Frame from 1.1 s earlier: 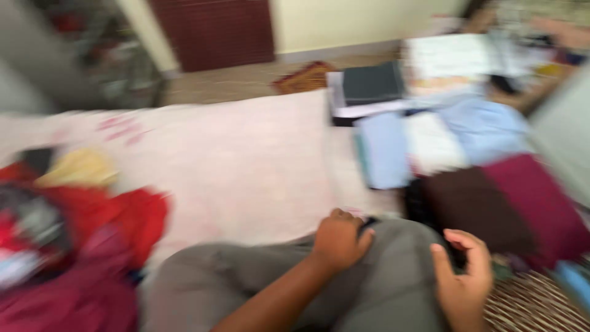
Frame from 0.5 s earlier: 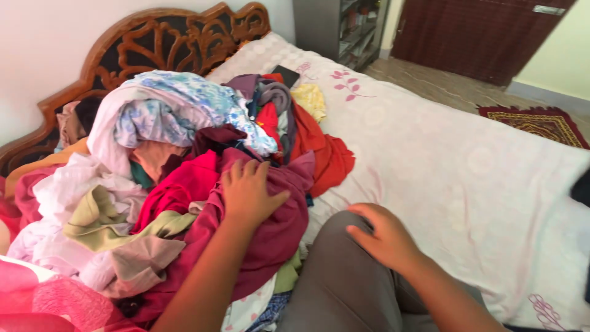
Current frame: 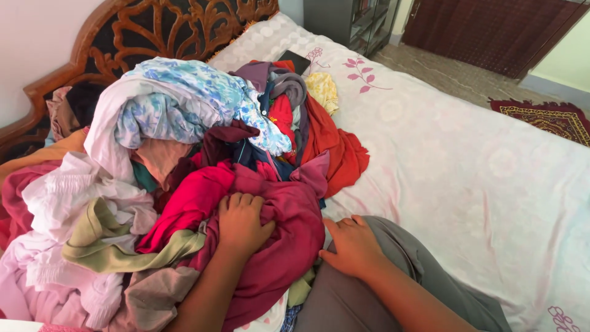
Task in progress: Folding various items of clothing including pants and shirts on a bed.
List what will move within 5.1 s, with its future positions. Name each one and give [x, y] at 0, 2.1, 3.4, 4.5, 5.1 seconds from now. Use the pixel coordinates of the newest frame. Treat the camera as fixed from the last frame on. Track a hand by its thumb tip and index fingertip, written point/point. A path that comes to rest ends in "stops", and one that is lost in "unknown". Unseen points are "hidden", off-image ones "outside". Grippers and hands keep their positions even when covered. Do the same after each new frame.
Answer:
magenta drawstring pants: [272, 235] hidden [498, 206] [460, 210] [467, 221]
navy garment with teal trim: [256, 157] [262, 191] [243, 182] stops
left hand: [270, 223]/[261, 204] [299, 252]/[294, 221] [450, 179]/[436, 184] [448, 225]/[447, 202] [438, 187]/[440, 190]

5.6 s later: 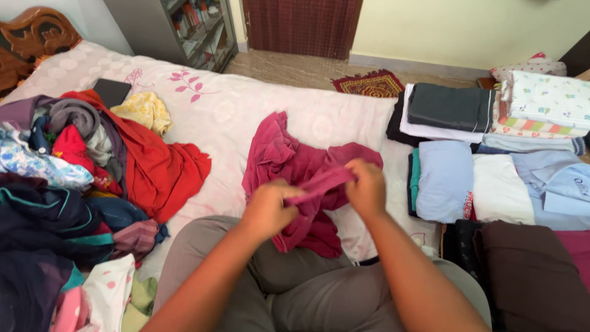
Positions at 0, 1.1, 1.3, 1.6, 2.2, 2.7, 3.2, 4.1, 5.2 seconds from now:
magenta drawstring pants: [300, 184] [305, 186] [304, 182] [306, 177] [310, 180] [309, 178] [305, 178] [308, 151] [318, 94]
left hand: [293, 209]/[303, 193] [285, 209]/[282, 209] [274, 193]/[274, 198] [282, 197]/[282, 200] [276, 190]/[280, 180] [300, 215]/[305, 204] [291, 201]/[294, 195] [223, 86]/[224, 85] [237, 3]/[235, 7]
right hand: [350, 178]/[348, 167] [368, 161]/[372, 158] [349, 174]/[359, 157] [310, 204]/[305, 193] [308, 207]/[310, 203] [306, 209]/[314, 212] [337, 192]/[339, 181] [449, 146]/[457, 135] [517, 19]/[504, 26]

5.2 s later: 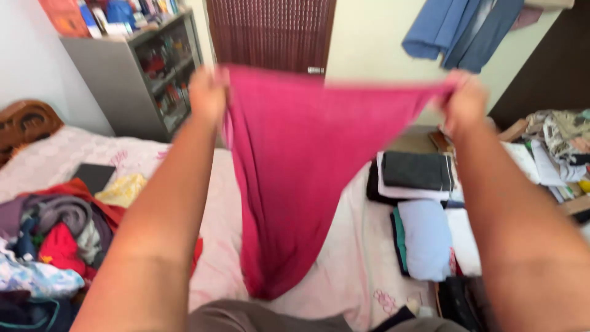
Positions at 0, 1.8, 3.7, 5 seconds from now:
magenta drawstring pants: [300, 152] [281, 13] [308, 24] [278, 76]
left hand: [223, 82]/[222, 84] outside unknown
right hand: [455, 87]/[445, 92] outside outside [518, 24]/[504, 24]

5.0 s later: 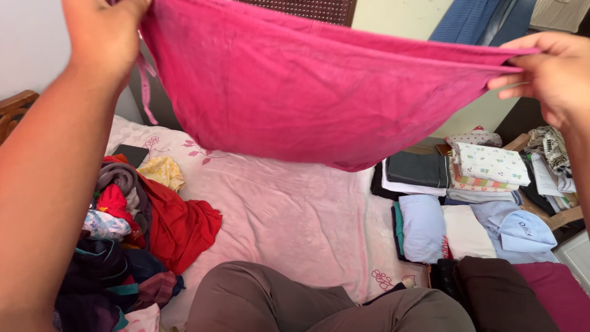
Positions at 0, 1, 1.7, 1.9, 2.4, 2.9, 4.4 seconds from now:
magenta drawstring pants: [309, 97] [303, 263] [309, 235] [306, 238] [294, 228] [287, 234] [296, 234]
left hand: [151, 4]/outside [152, 192]/[157, 184] [237, 161]/[237, 164] [300, 181]/[299, 182] [307, 254]/[309, 252] [295, 279]/[297, 263] [289, 260]/[297, 246]
right hand: [512, 61]/[501, 61] [495, 249]/[493, 229] [404, 169]/[404, 170] [354, 186]/[356, 186] [327, 270]/[316, 251] [314, 253]/[321, 246] [375, 242]/[366, 231]

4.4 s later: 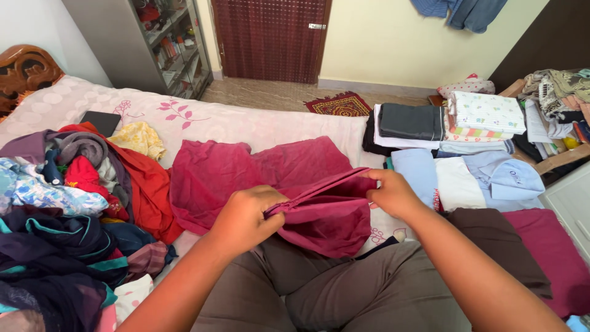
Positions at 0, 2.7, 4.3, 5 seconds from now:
magenta drawstring pants: [286, 189] [383, 55] [308, 219] [289, 172]
left hand: [278, 215]/[287, 201] [264, 77]/[261, 49] [302, 289]/[307, 279] [252, 125]/[243, 117]
right hand: [368, 193]/[360, 183] [566, 88]/[565, 93] unknown

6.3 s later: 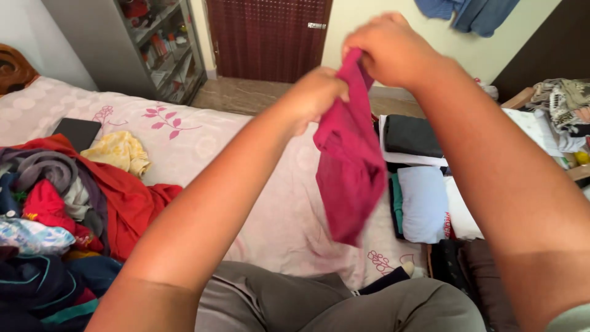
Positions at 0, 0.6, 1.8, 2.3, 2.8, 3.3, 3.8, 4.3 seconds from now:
magenta drawstring pants: [350, 152] [261, 210] [316, 212] [316, 215] [316, 219] [293, 207] [294, 217] [300, 216]
left hand: [344, 96]/[348, 95] [191, 206]/[194, 202] [245, 212]/[246, 205] [277, 211]/[275, 197] [357, 238]/[355, 216] [313, 202]/[309, 204] [317, 218]/[301, 205] [334, 211]/[327, 198]
right hand: [366, 62]/[348, 63] [291, 148]/[294, 133] [375, 206]/[380, 196] [369, 217]/[370, 222] [370, 218]/[367, 207] [313, 231]/[315, 200] [340, 218]/[346, 212] [342, 202]/[354, 201]

